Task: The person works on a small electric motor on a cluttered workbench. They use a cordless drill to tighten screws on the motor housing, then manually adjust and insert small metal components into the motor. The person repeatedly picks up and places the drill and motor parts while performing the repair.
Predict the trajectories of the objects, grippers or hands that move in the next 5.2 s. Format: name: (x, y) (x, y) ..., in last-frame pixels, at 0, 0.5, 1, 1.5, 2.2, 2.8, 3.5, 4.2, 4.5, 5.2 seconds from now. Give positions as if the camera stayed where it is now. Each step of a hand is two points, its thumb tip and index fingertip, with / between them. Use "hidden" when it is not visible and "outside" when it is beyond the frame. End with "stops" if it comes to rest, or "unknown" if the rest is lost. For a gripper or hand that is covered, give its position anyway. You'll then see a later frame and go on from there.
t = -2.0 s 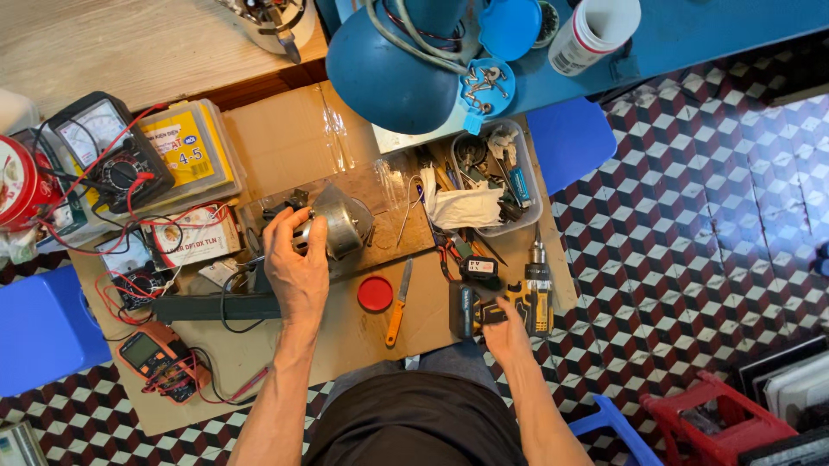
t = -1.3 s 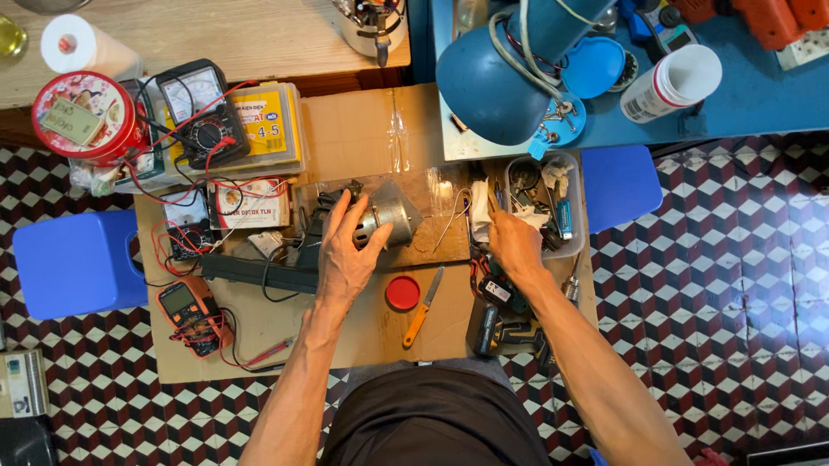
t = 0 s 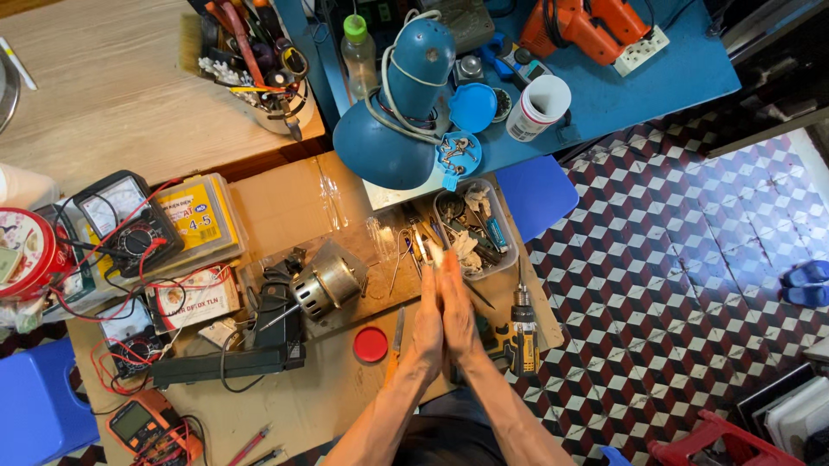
white cloth rag: (437, 258) (445, 312) (469, 257) (462, 250) stops
left hand: (424, 275)/(451, 264) (441, 308)/(447, 297) (452, 289)/(436, 277) (419, 307)/(410, 298) stops
right hand: (447, 290)/(443, 252) (457, 282)/(454, 267) (475, 263)/(476, 256) (466, 246)/(469, 242) (461, 163)/(454, 156) (443, 157)/(441, 153) (458, 158)/(461, 154) (477, 159)/(462, 150) (481, 160)/(465, 144) (490, 158)/(478, 157)

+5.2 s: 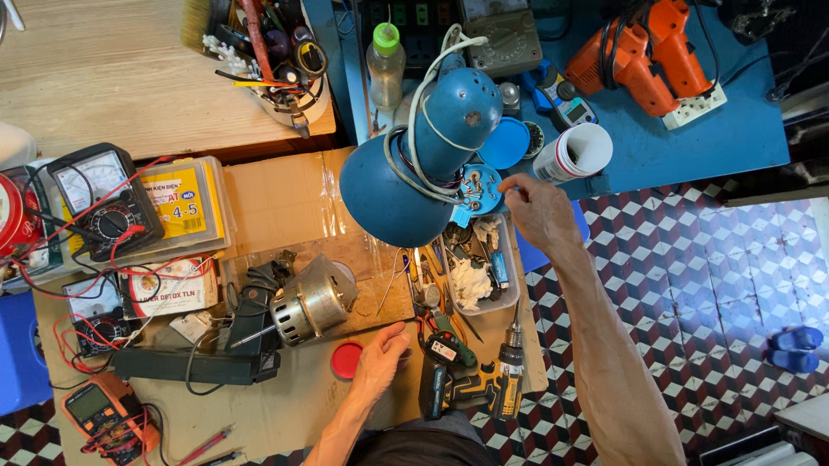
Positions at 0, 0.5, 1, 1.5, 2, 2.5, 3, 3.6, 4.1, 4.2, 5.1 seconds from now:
thin metal screw: hidden hidden hidden hidden hidden hidden hidden (472, 299) (333, 318) (331, 315) (316, 297)
left hand: (406, 334)/(404, 323) (405, 336)/(404, 324) (406, 333)/(405, 322) (420, 321)/(418, 305) (484, 220)/(488, 197) (475, 207)/(485, 196) (478, 203)/(481, 197) (449, 326)/(442, 321) (314, 324)/(319, 318) (314, 319)/(319, 314) (306, 307)/(309, 304)
right hand: (513, 195)/(501, 190) (515, 193)/(499, 189) (510, 195)/(500, 189) (503, 194)/(492, 188) (518, 211)/(511, 200) (512, 245)/(501, 233) (494, 237)/(495, 207) (479, 285)/(482, 281) (343, 306)/(344, 301) (341, 301)/(342, 299) (324, 296)/(323, 291)

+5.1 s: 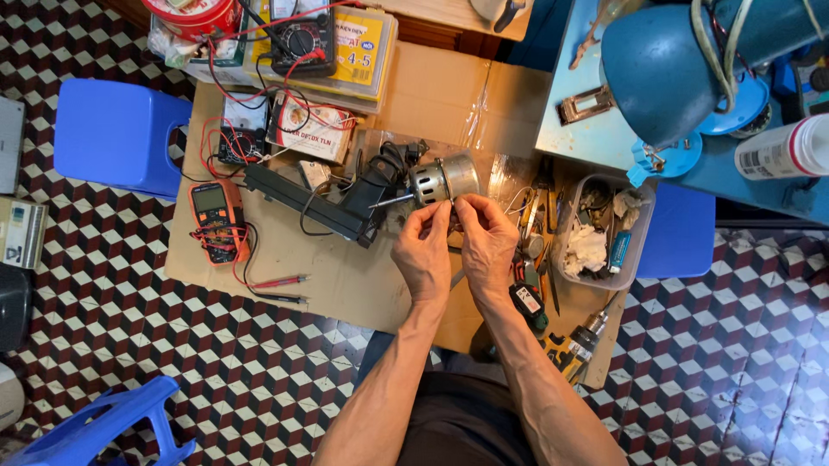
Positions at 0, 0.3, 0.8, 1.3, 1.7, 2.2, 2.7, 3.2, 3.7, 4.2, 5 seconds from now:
left hand: (444, 206)/(443, 207) (446, 203)/(448, 204) (446, 207)/(447, 202) (453, 206)/(453, 198) (455, 212)/(453, 198) (454, 215)/(455, 201) (456, 217)/(453, 200) (459, 220)/(455, 202) (457, 215)/(455, 201) (451, 202)/(458, 206) (449, 206)/(452, 200)
right hand: (463, 205)/(460, 201) (464, 204)/(460, 199) (463, 205)/(459, 200) (468, 199)/(464, 194) (472, 199)/(467, 196) (471, 202)/(466, 200) (471, 196)/(467, 200) stops

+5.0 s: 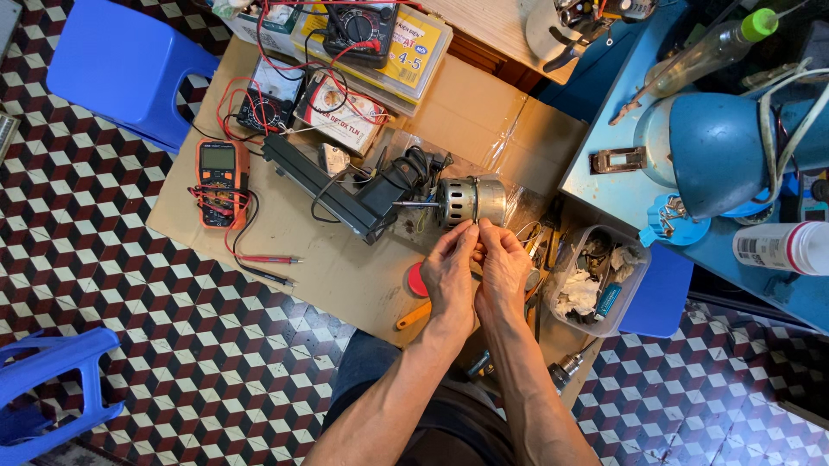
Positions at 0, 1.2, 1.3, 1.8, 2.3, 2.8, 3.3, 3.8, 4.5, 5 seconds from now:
left hand: (468, 231)/(470, 225) (471, 238)/(471, 222) (469, 239)/(470, 223) (465, 237)/(465, 227) (462, 235)/(460, 225) (457, 230)/(457, 220) (454, 231)/(450, 221) stops
right hand: (488, 222)/(483, 233) (483, 229)/(478, 226) (482, 229)/(477, 227) (480, 231)/(473, 229) (474, 233)/(470, 226) (468, 230)/(468, 223) stops

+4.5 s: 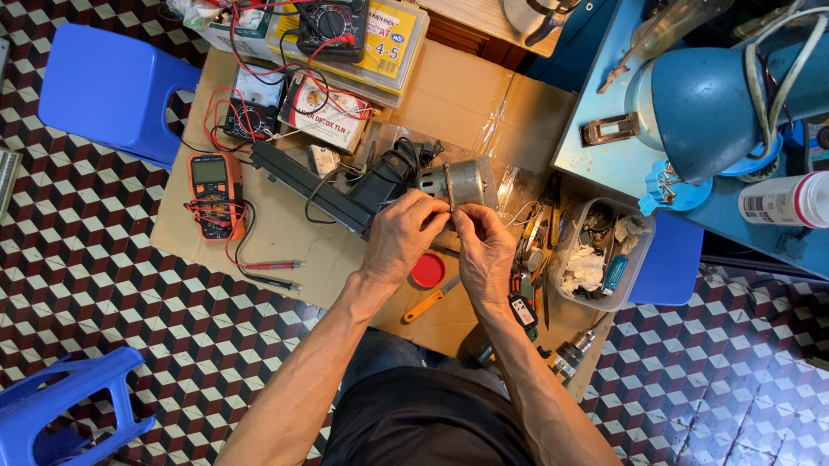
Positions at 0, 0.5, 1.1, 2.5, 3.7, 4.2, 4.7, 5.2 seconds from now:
yellow and black cordless drill: (554, 364) (554, 364) (554, 364) (554, 364) (554, 364) (549, 370) (574, 399) outside
left hand: (445, 218)/(443, 208) (446, 216)/(439, 208) (446, 214)/(441, 207) (440, 203)/(437, 199) (415, 206)/(409, 201) (395, 257)/(390, 256) (397, 233)/(396, 233) (388, 221)/(388, 221)
right hand: (458, 214)/(457, 210) (459, 215)/(457, 211) (458, 211)/(457, 209) (545, 211)/(539, 198) (552, 415)/(553, 404) (515, 330)/(483, 350) (540, 365)/(533, 369) (662, 440)/(667, 431)

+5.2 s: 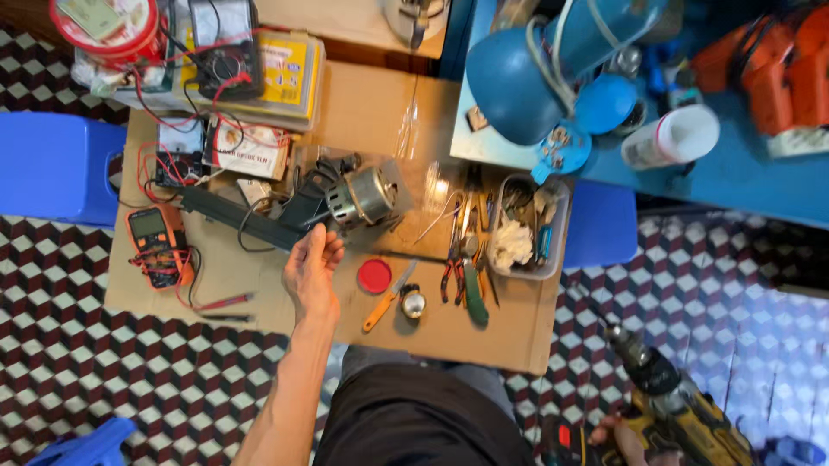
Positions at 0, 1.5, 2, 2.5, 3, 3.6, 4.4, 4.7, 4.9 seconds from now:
yellow and black cordless drill: (661, 414) (477, 219) (472, 219) (475, 215) (472, 208) (475, 200) (472, 195) stops
silver electric motor: (361, 198) (361, 198) (361, 198) (361, 198) (361, 198) (361, 198) (338, 181) (332, 181) (330, 177)
left hand: (317, 234)/(320, 235) (339, 211)/(342, 208) (341, 212)/(345, 208) (338, 211)/(344, 208) (341, 205)/(347, 205) (343, 211)/(347, 202) (348, 209)/(347, 200) (342, 208)/(340, 200) (340, 206)/(338, 198)
right hand: (612, 385)/(618, 377) (490, 225)/(477, 214) (483, 223)/(470, 211) (485, 220)/(471, 208) (483, 210)/(469, 198) (485, 204)/(474, 192) (487, 188)/(469, 183) (485, 180)/(467, 179) (482, 182)/(467, 181)

